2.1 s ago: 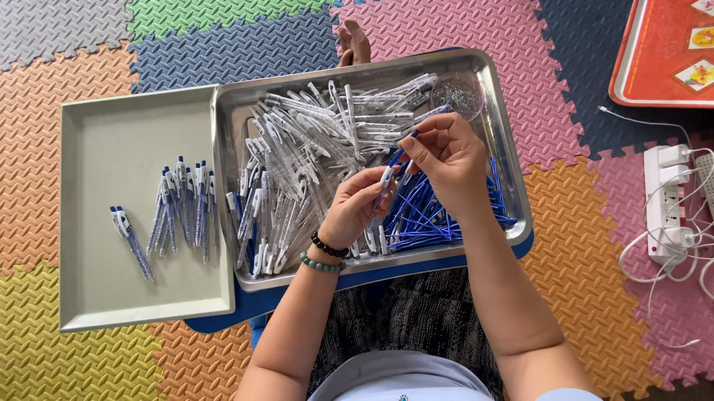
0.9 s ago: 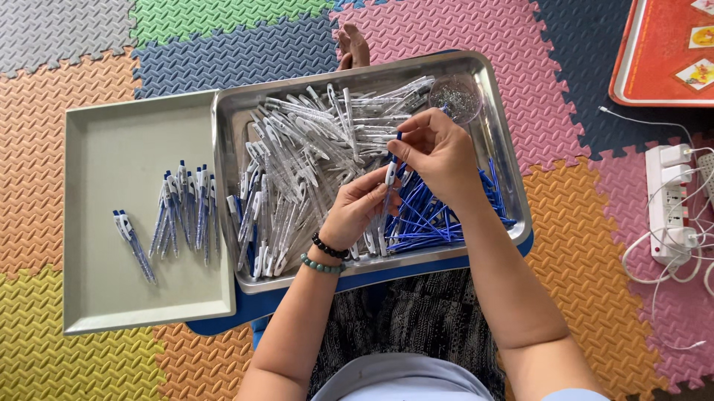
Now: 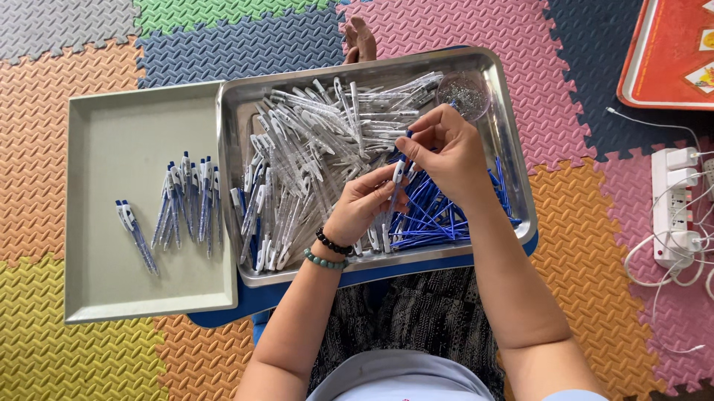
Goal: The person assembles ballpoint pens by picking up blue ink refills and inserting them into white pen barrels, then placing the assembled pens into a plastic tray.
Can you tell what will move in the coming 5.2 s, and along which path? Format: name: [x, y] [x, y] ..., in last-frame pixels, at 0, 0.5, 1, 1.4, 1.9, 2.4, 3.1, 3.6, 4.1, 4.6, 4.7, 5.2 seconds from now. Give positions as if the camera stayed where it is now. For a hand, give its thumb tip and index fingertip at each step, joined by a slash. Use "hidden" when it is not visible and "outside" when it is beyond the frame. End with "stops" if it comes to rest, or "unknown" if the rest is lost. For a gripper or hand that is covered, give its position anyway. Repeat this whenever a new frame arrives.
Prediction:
right hand: [400, 140]/[414, 129] [398, 144]/[411, 134] [399, 140]/[411, 131] [400, 140]/[411, 130] [400, 142]/[412, 130] [409, 137]/[412, 141] [399, 150]/[403, 151] stops

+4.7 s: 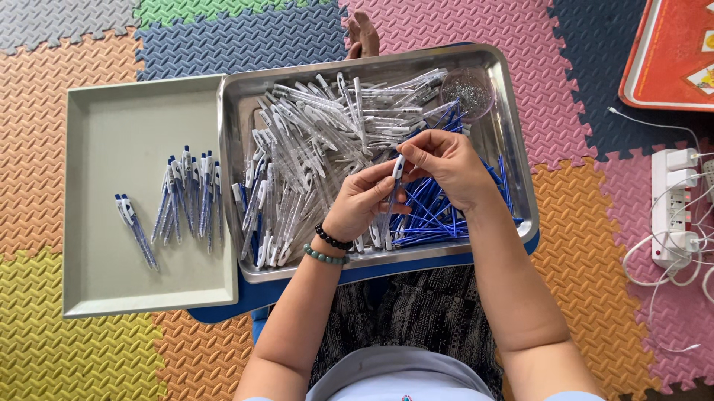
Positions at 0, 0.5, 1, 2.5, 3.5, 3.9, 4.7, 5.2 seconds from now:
clear pen with white clip and blue plunger: [395, 188] [395, 188] [397, 192] [194, 167] [200, 171] stops
left hand: [394, 179]/[401, 159] [394, 179]/[401, 158] [396, 183]/[403, 163] [220, 163]/[206, 146] [357, 173]/[353, 146] [356, 167]/[351, 150] [346, 161]/[338, 160] [368, 177]/[357, 168]
right hand: [400, 145]/[402, 150] [398, 142]/[403, 149] [398, 149]/[410, 156] [454, 192]/[457, 177] [444, 211]/[449, 193] [478, 183]/[481, 174] [464, 188]/[454, 192] [453, 174]/[435, 168]

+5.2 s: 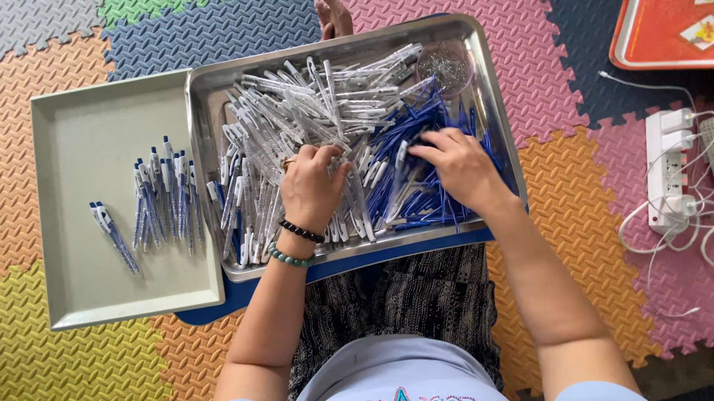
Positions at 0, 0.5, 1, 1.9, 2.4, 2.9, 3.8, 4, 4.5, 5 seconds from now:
clear pen barrel with white clip: hidden hidden [376, 170] [356, 146] [345, 143] [355, 153] [364, 156] [357, 151] [361, 161] [375, 183]
blue ink refill: hidden hidden hidden hidden hidden hidden hidden [450, 185] [426, 142] [407, 137]
left hand: [348, 166]/[336, 157] [331, 145]/[331, 147] [400, 202]/[383, 186] [365, 152]/[367, 138] [338, 143]/[340, 135] [352, 156]/[355, 148] [365, 167]/[362, 139] [357, 165]/[351, 133] [366, 174]/[366, 145] [374, 192]/[381, 168]
right hand: [436, 156]/[417, 151] [412, 145]/[415, 143] [408, 150]/[414, 145] [433, 126]/[434, 121] [402, 140]/[404, 131] [394, 132]/[404, 127] [433, 175]/[434, 167] [461, 185]/[463, 179] [459, 131]/[469, 130] [435, 98]/[454, 99]

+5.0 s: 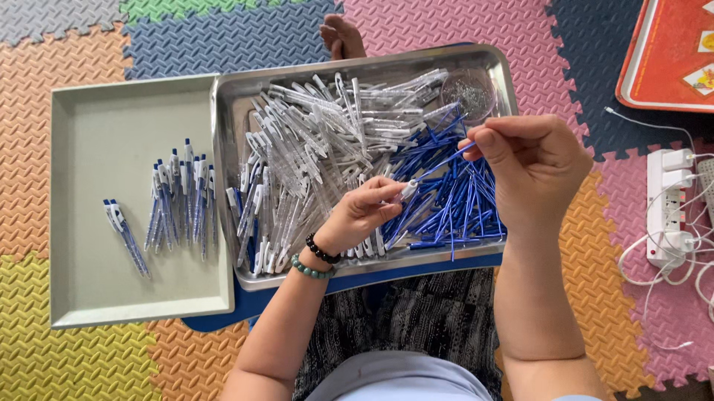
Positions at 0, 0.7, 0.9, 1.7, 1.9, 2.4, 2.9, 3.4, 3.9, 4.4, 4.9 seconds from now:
clear pen barrel with white clip: [398, 200] [397, 196] [394, 187] [371, 185] [374, 182] [380, 188] [389, 198] stops
blue ink refill: [445, 162] [397, 197] hidden hidden hidden hidden hidden hidden hidden hidden hidden
blue pen plunger: hidden hidden hidden [439, 187] [425, 179] [404, 183] [421, 155] [416, 158] stops
left hand: [396, 209]/[406, 187] [397, 205]/[400, 174] [390, 198]/[393, 165] [370, 181]/[368, 146] [380, 185]/[380, 157] [389, 191]/[389, 166] [394, 201]/[401, 183] stops
right hand: [477, 128]/[495, 130] [415, 160]/[421, 159] [469, 138]/[474, 140] [446, 188]/[450, 186] [433, 191]/[429, 176] [407, 196]/[407, 183] [425, 149]/[432, 130] [415, 158]/[423, 137] [412, 160]/[421, 139] [411, 159]/[419, 142] [412, 155]/[412, 136]

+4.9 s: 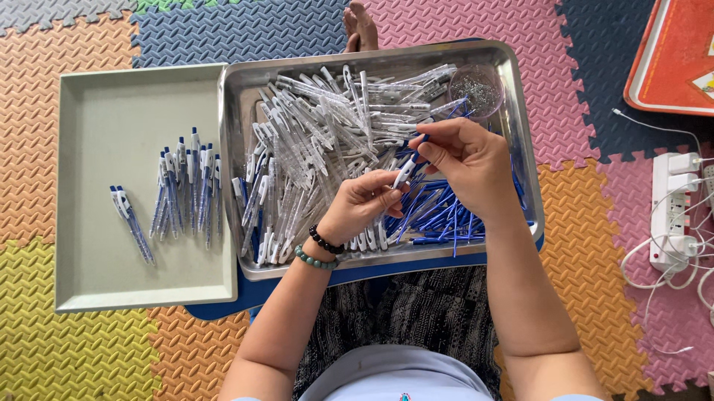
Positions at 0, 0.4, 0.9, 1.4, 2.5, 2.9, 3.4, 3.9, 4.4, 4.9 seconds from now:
right hand: [419, 147]/[420, 128] [415, 145]/[421, 133] [418, 139]/[421, 129] [415, 144]/[415, 131] [414, 151]/[417, 150] [415, 151]/[418, 152] [413, 155]/[417, 159] [416, 148]/[417, 153] [422, 144]/[421, 145] [426, 142]/[417, 143]

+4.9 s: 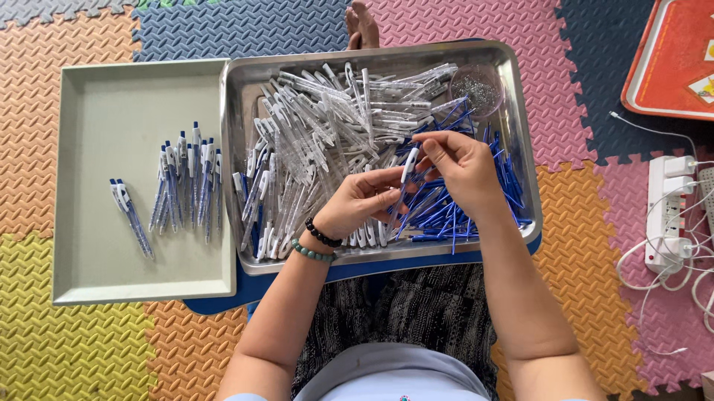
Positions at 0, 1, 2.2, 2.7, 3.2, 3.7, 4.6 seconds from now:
clear pen barrel with white clip: [403, 187] [394, 188] [154, 186] stops
blue pen plunger: [416, 145] [408, 148] [153, 146] stops
clear pen barrel with white clip: hidden hidden hidden hidden hidden [320, 176] [405, 161]
left hand: [399, 195]/[407, 170] [394, 181]/[402, 172] [356, 174]/[359, 163] [369, 185]/[367, 162] [362, 178]/[357, 155] [336, 169]/[331, 156] [402, 171]/[407, 157]
right hand: [427, 140]/[418, 141] [424, 148]/[421, 134] [421, 211]/[421, 202] [434, 195]/[417, 189] [441, 176]/[431, 169] [418, 152]/[421, 150] [432, 125]/[441, 118]

